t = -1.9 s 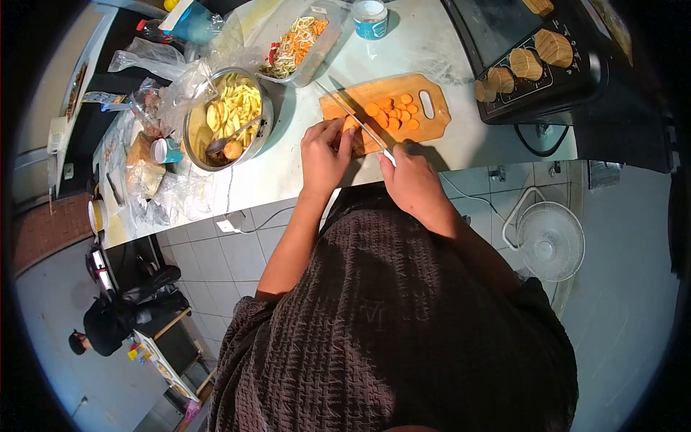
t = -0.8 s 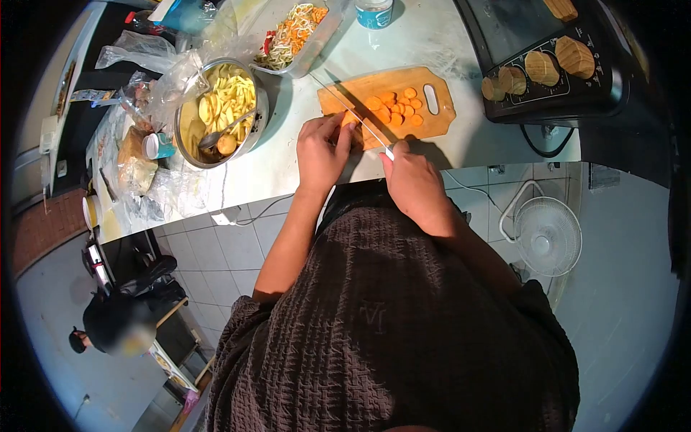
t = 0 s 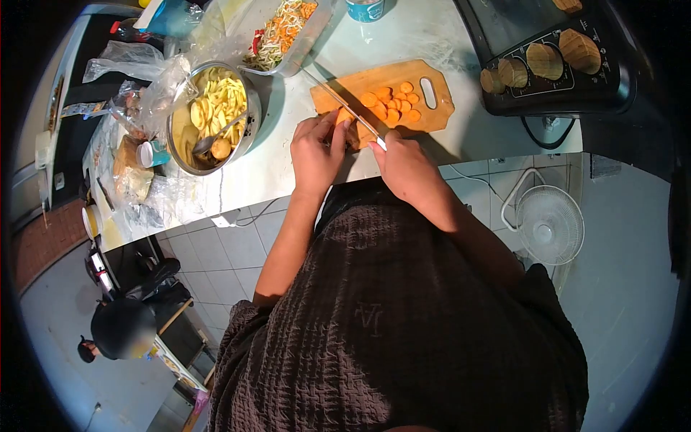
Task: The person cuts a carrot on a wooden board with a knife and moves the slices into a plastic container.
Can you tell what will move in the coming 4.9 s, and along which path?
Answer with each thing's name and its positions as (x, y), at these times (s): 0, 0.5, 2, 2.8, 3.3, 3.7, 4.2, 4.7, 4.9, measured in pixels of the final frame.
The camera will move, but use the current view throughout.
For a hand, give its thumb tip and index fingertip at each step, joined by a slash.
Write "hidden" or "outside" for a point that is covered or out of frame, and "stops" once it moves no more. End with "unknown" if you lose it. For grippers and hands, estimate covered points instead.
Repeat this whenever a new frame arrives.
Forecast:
kitchen knife with white handle: (352, 112) (350, 110) (387, 103) (404, 93) (396, 95) (403, 96) (409, 99) stops
round carrot slice: hidden hidden hidden hidden (363, 111) (358, 101) (317, 89) (323, 91) (321, 97)
left hand: (345, 122)/(336, 110) (345, 122)/(336, 110) (336, 118)/(322, 100) (367, 115)/(366, 103) (362, 115)/(355, 105) (360, 100)/(355, 94) (311, 88)/(307, 82) (325, 91)/(315, 86) (344, 122)/(324, 109)
right hand: (375, 144)/(391, 148) (371, 139)/(387, 142) (406, 139)/(423, 143) (421, 131)/(435, 136) (416, 131)/(431, 135) (421, 134)/(435, 138) (426, 139)/(439, 141) stops

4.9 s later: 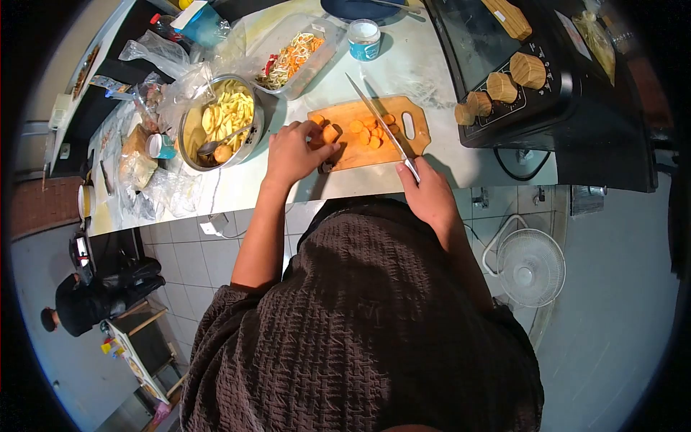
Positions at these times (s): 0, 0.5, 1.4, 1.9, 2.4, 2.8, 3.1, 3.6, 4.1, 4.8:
kitchen knife with white handle: (388, 129) (354, 133) (352, 134) (351, 133) (349, 131) (348, 129) (347, 128) (365, 123) (386, 122) (376, 128)
carrot chunk: (326, 137) (339, 135) (337, 136) (339, 135) (339, 135) (340, 134) (339, 134) (337, 135) stops
left hand: (332, 142)/(317, 130) (343, 143)/(330, 128) (340, 139)/(332, 129) (340, 139)/(332, 128) (339, 139)/(332, 126) (342, 140)/(334, 126) (340, 140)/(333, 125) (345, 139)/(330, 121) (353, 137)/(352, 118) (329, 117)/(313, 100)
right hand: (400, 163)/(411, 169) (378, 168)/(389, 176) (373, 169)/(384, 174) (371, 170)/(384, 177) (369, 164)/(384, 171) (364, 160)/(379, 167) (362, 157)/(376, 163) (380, 160)/(395, 166) (399, 159)/(411, 166) (392, 163)/(405, 169)

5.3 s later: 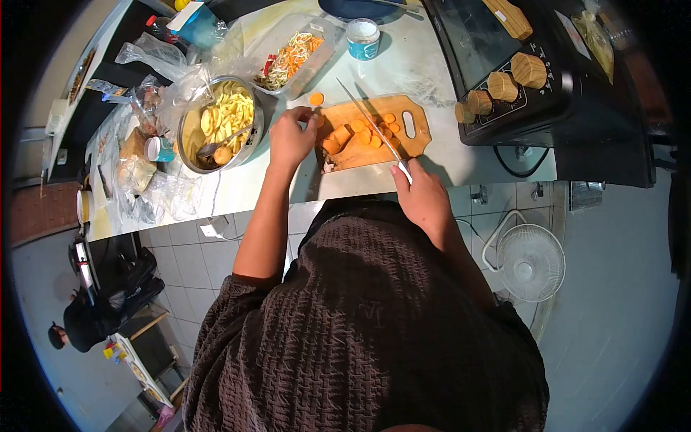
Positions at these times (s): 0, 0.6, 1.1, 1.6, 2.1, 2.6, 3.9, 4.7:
kitchen knife with white handle: (378, 131) (392, 132) (391, 125) (392, 121) (391, 112) (392, 101) (387, 93) (397, 95)
carrot chunk: (337, 139) (337, 139) (337, 139) (289, 72) (316, 42) stops
left hand: (319, 113)/(310, 108) (323, 100)/(311, 100) (331, 126)/(315, 120) (295, 80)/(279, 78) (302, 91)/(296, 82) (288, 47)/(296, 37) (298, 62)/(301, 55) (294, 46)/(303, 31)
right hand: (395, 167)/(408, 170) (405, 169)/(417, 175) (405, 160)/(416, 166) (407, 155)/(418, 161) (406, 146)/(417, 153) (407, 130)/(419, 140) (406, 123)/(418, 133) (411, 123)/(421, 132)

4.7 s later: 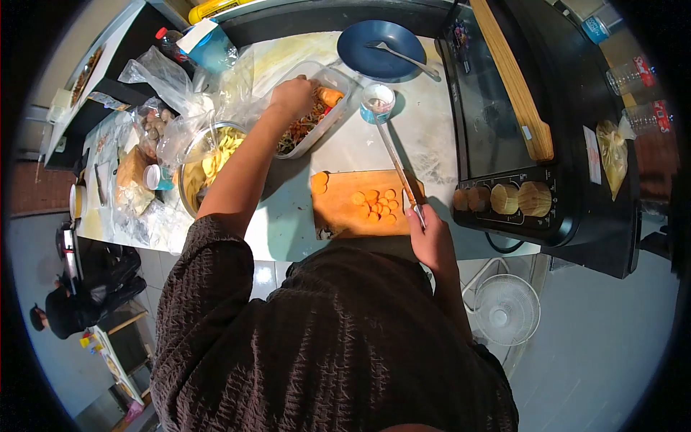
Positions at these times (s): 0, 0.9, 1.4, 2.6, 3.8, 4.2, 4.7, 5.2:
left hand: (306, 95)/(317, 78) (295, 99)/(294, 97) (281, 114)/(283, 106) (290, 99)/(292, 92) (296, 108)/(301, 104) (285, 108)/(281, 105) (304, 126)/(307, 117) (275, 118)/(290, 113)

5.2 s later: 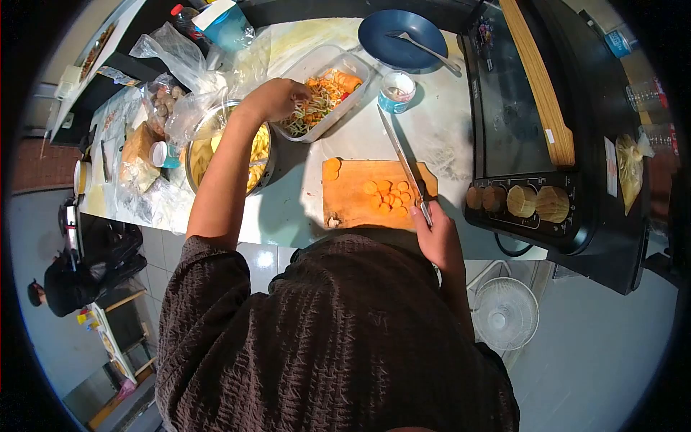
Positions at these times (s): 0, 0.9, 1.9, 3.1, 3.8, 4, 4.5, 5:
kitchen knife with white handle: (407, 166) (397, 191) (397, 218) (418, 220) (420, 221) (421, 220) (418, 223) (413, 220)
small stack of carrot slices: hidden hidden hidden hidden hidden (383, 189) (384, 188) (338, 170)
left hand: (290, 100)/(306, 96) (301, 113)/(305, 104) (336, 174)/(329, 160) (376, 208)/(376, 188) (382, 197)/(384, 180) (379, 197)/(382, 182) (378, 193)/(385, 178) (334, 173)/(336, 159)
right hand: (414, 207)/(423, 214) (405, 231)/(416, 237) (402, 257)/(411, 264) (416, 260)/(422, 264) stops

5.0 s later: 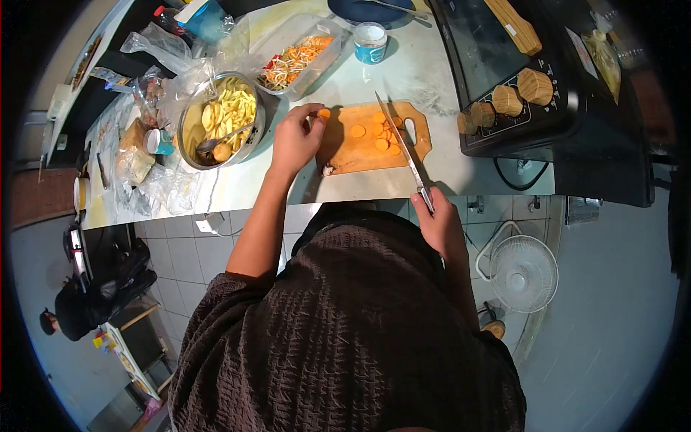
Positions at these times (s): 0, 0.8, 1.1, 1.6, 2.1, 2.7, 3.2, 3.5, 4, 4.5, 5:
kitchen knife with white handle: (407, 153) (410, 153) (399, 155) (401, 151) (415, 148) (369, 147) (356, 149) (359, 148) (403, 148) (384, 150) (382, 149)
pile of carrot slices: (385, 133) (385, 133) (385, 133) (385, 133) (389, 132) (350, 136) (336, 140) (334, 139) (337, 116) (337, 116) hidden
small stack of carrot slices: (324, 114) (356, 120) (352, 147) (357, 132) (349, 131) (311, 142) (312, 145) (318, 144) (375, 135) hidden hidden
left hand: (320, 118)/(321, 105) (349, 119)/(351, 110) (348, 146)/(348, 140) (357, 135)/(355, 125) (350, 132)/(342, 125) (315, 141)/(304, 137) (315, 147)/(305, 142) (321, 147)/(311, 138) (377, 141)/(377, 119) (354, 133)/(349, 121) (372, 121)/(361, 120)
right hand: (417, 192)/(424, 200) (419, 193)/(427, 200) (414, 193)/(421, 202) (409, 191)/(417, 201) (423, 191)/(425, 202) (382, 186)/(390, 194) (369, 187)/(379, 194) (374, 188)/(384, 196) (412, 192)/(416, 202) (404, 190)/(409, 198) (399, 190)/(406, 199)

